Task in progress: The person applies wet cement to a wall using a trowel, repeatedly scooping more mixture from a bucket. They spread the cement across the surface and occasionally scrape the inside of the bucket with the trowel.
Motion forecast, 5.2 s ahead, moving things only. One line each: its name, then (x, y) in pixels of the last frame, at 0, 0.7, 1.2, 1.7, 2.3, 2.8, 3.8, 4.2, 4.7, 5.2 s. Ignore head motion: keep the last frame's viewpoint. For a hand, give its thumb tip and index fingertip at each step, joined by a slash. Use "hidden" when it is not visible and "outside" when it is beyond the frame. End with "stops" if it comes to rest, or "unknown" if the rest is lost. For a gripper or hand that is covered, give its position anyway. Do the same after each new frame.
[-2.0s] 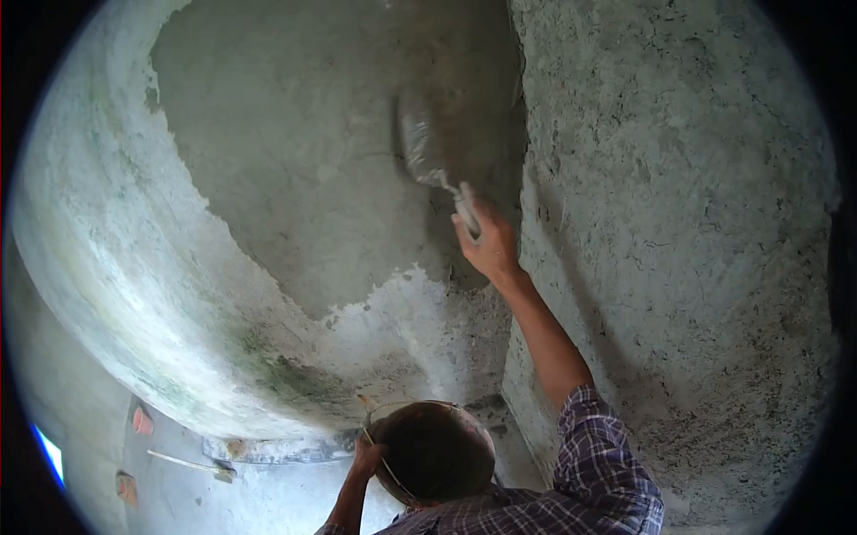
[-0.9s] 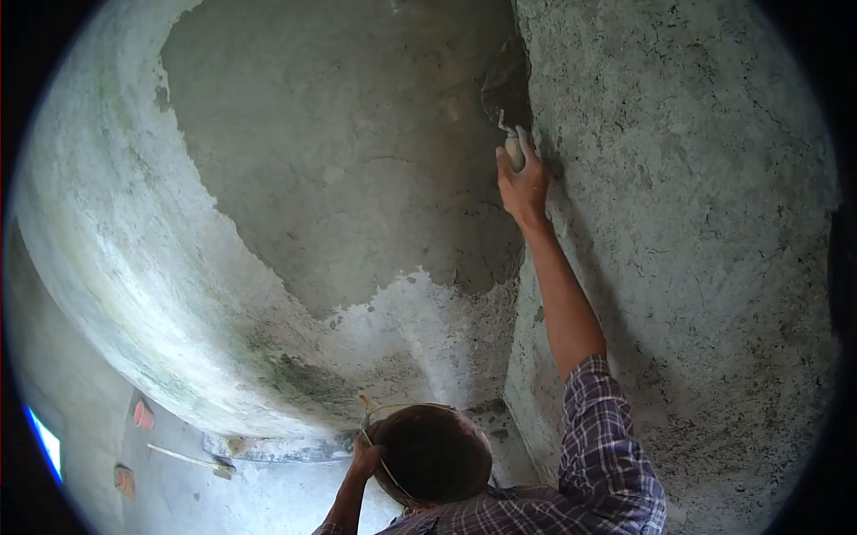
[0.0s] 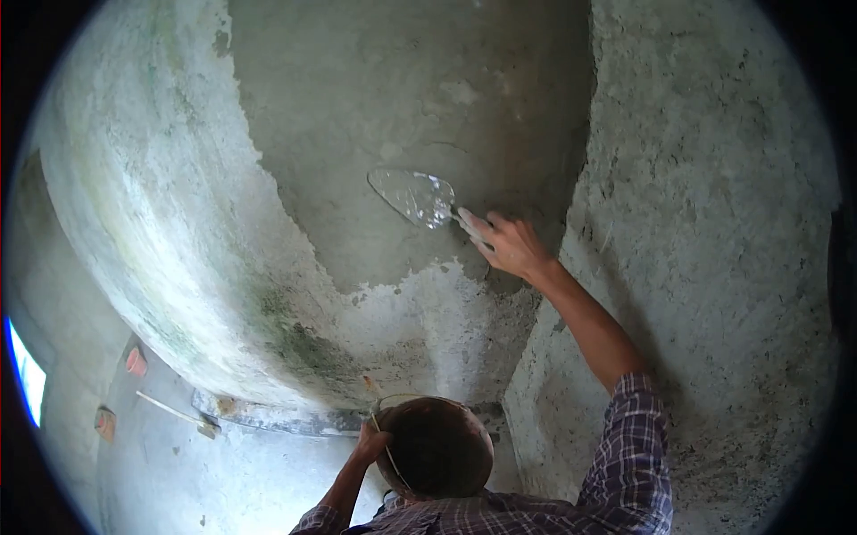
metal trowel with pale handle: (434, 209) (516, 228) (455, 106) (479, 102) (479, 102) (496, 99) (461, 129) (551, 88) (559, 67) (526, 43)
cement bucket with yellow handle: (433, 449) (424, 443) (409, 445) (397, 445) (405, 443) (413, 441) (432, 444) stops
left hand: (390, 436)/(393, 420) (381, 431)/(386, 414) (365, 430)/(371, 406) (355, 429)/(361, 408) (360, 428)/(365, 407) (370, 427)/(374, 408) (387, 434)/(389, 420) stops
right hand: (479, 240)/(464, 209) (533, 273)/(543, 249) (458, 136)/(485, 138) (476, 113)/(486, 128) (484, 121)/(493, 134) (493, 142)/(510, 139) (472, 163)/(487, 157) (544, 111)/(548, 126) (549, 98)/(561, 97) (523, 81)/(531, 78)

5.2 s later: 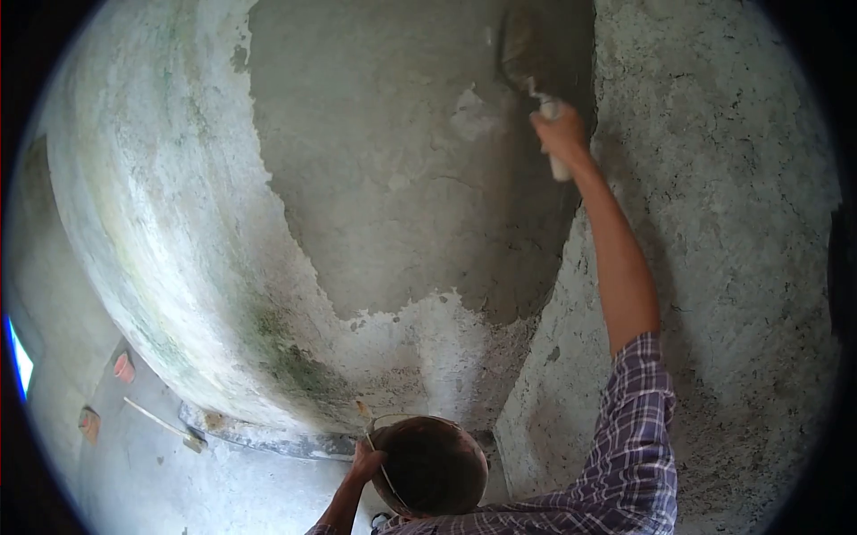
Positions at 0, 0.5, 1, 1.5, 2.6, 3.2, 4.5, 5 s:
metal trowel with pale handle: (533, 83) (563, 117) (502, 150) (470, 230) (536, 219) (422, 331) (411, 504) (431, 509)
cement bucket with yellow handle: (428, 467) (426, 471) (428, 471) (434, 475) (394, 481) (417, 470) (363, 494) (386, 490)
left hand: (383, 456)/(384, 439) (379, 462)/(382, 445) (382, 460)/(384, 444) (389, 459)/(391, 442) (350, 464)/(359, 447) (371, 462)/(372, 442) (337, 475)/(332, 478) (354, 476)/(352, 478)
right hand: (529, 120)/(535, 117) (546, 156)/(554, 155) (515, 203)/(525, 189) (501, 258)/(507, 245) (537, 251)/(557, 251) (444, 356)/(459, 339) outside (454, 532)/(465, 519)

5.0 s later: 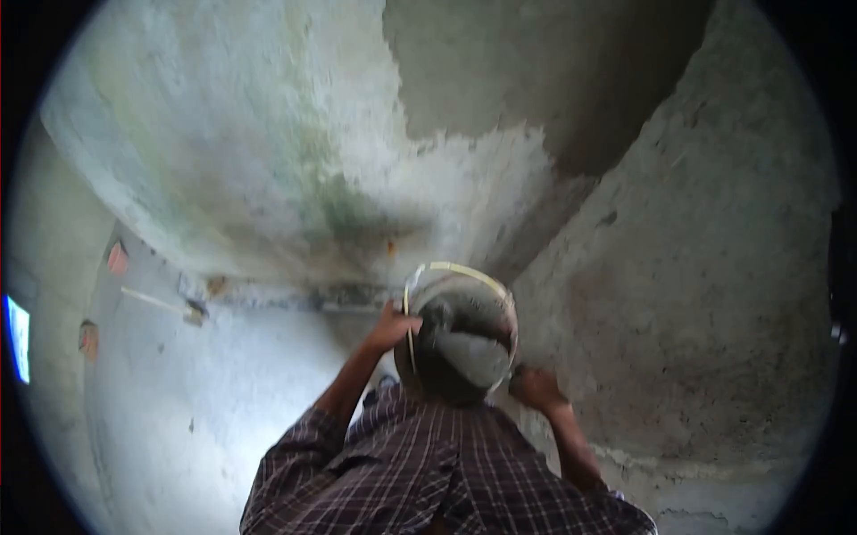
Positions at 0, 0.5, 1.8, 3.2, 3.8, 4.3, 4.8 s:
metal trowel with pale handle: (485, 361) (488, 359) (477, 362) (596, 179) (601, 10) (628, 17) outside
cement bucket with yellow handle: (455, 336) (471, 341) (480, 343) (450, 319) (448, 311) stops
left hand: (420, 321)/(417, 323) (431, 326)/(428, 313) (450, 330)/(458, 299) (398, 311)/(402, 302) (399, 305)/(400, 296) stops
right hand: (508, 388)/(517, 374) (509, 374)/(514, 363) (489, 374)/(488, 368) (616, 240)/(588, 224) (591, 47)/(611, 44) (617, 50)/(631, 48) (535, 37)/(550, 26)

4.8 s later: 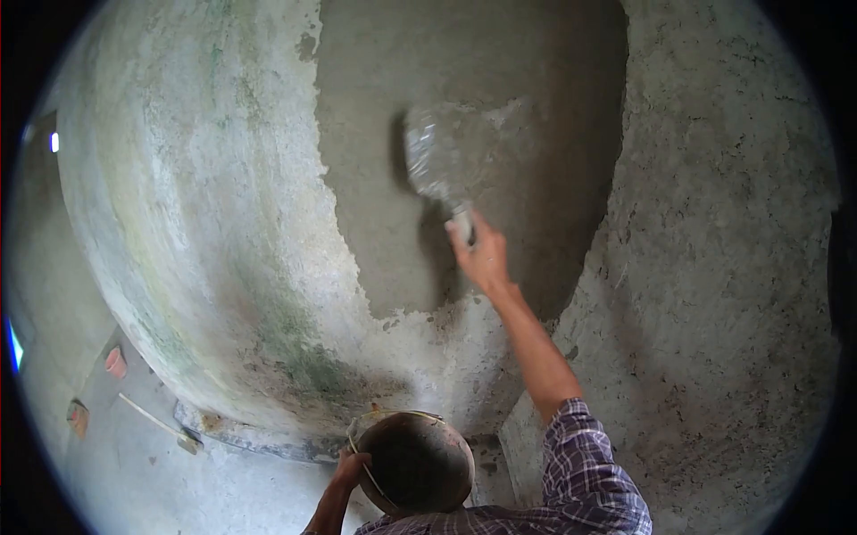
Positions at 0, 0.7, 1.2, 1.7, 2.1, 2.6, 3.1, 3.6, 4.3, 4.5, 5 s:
metal trowel with pale handle: (441, 181) (495, 169) (414, 192) (411, 207) (529, 149) (516, 142) (430, 211) (459, 175) (444, 166) (527, 135) (500, 161)
cement bucket with yellow handle: (415, 464) (417, 464) (419, 467) (421, 468) (420, 468) (440, 471) (438, 479) (416, 476) (402, 478) (386, 472) (403, 474)
left hand: (369, 461)/(372, 453) (373, 458)/(375, 450) (372, 461)/(375, 455) (374, 464)/(377, 458) (376, 462)/(378, 450) (393, 472)/(395, 460) (391, 484)/(393, 474) (371, 469)/(374, 462) (356, 469)/(358, 465) (337, 472)/(343, 461) (355, 469)/(361, 457)
right hand: (453, 223)/(468, 204) (504, 217)/(515, 203) (431, 227)/(441, 208) (427, 239)/(437, 220) (520, 184)/(532, 178) (511, 184)/(522, 176) (457, 246)/(466, 230) (483, 209)/(492, 199) (457, 209)/(473, 196) (508, 150)/(515, 155) (503, 200)/(512, 195)

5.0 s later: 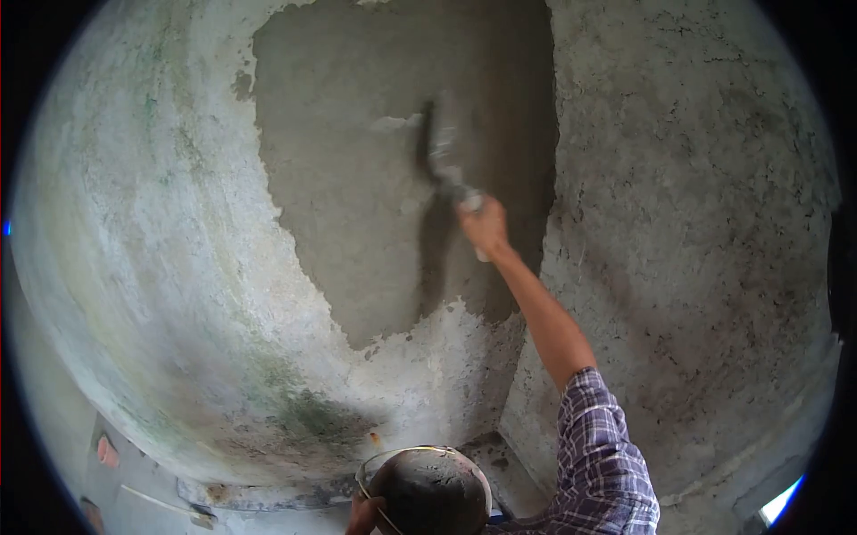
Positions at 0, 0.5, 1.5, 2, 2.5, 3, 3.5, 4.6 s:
metal trowel with pale handle: (449, 171) (398, 215) (481, 173) (482, 162) (494, 170) (488, 162) (494, 171) (493, 116)
cement bucket with yellow handle: (428, 492) (456, 468) (462, 470) (450, 476) (450, 477) (447, 478) (457, 478) (448, 484)
left hand: (381, 501)/(381, 488) (412, 483)/(410, 473) (420, 479)/(420, 472) (407, 485)/(405, 480) (406, 486)/(404, 479) (404, 487)/(404, 479) (414, 484)/(414, 478) (405, 495)/(403, 483)
right hand: (459, 208)/(465, 202) (438, 242)/(439, 228) (489, 190)/(480, 206) (483, 182)/(485, 185) (498, 187)/(490, 200) (494, 184)/(502, 180) (509, 197)/(516, 193) (499, 130)/(492, 145)

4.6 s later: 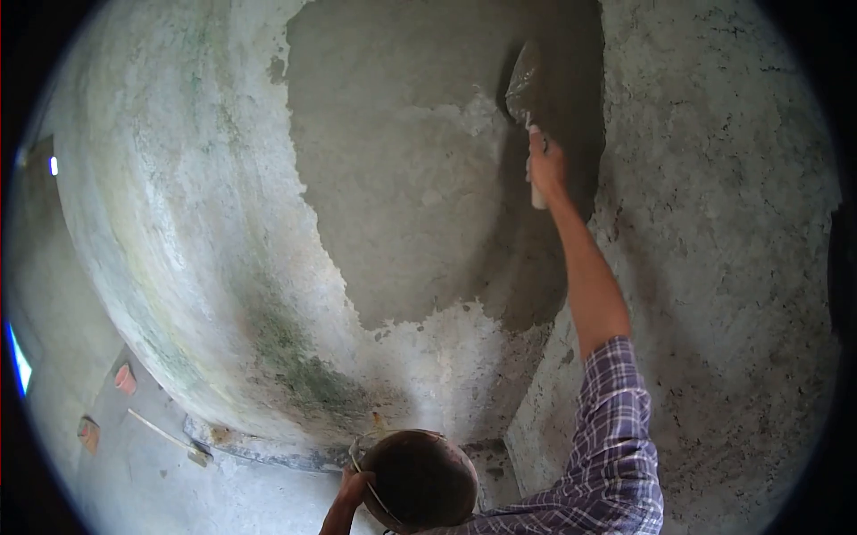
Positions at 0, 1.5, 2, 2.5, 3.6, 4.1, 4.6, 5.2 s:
metal trowel with pale handle: (528, 114) (453, 197) (543, 91) (575, 103) (567, 103) (529, 76) (478, 66) (500, 59)
cement bucket with yellow handle: (418, 480) (438, 479) (435, 470) (446, 473) (446, 468) (451, 467) (452, 460) (457, 450)
left hand: (373, 478)/(375, 466) (392, 477)/(393, 470) (388, 479)/(386, 466) (400, 479)/(401, 465) (398, 472)/(401, 466) (404, 475)/(404, 462) (407, 473)/(407, 462) (413, 463)/(413, 454)
right hand: (532, 129)/(525, 145) (466, 210)/(477, 207) (544, 104)/(539, 122) (574, 114)/(571, 131) (569, 118)/(561, 140) (538, 91)/(538, 107) (488, 76)/(499, 84) (513, 69)/(522, 78)

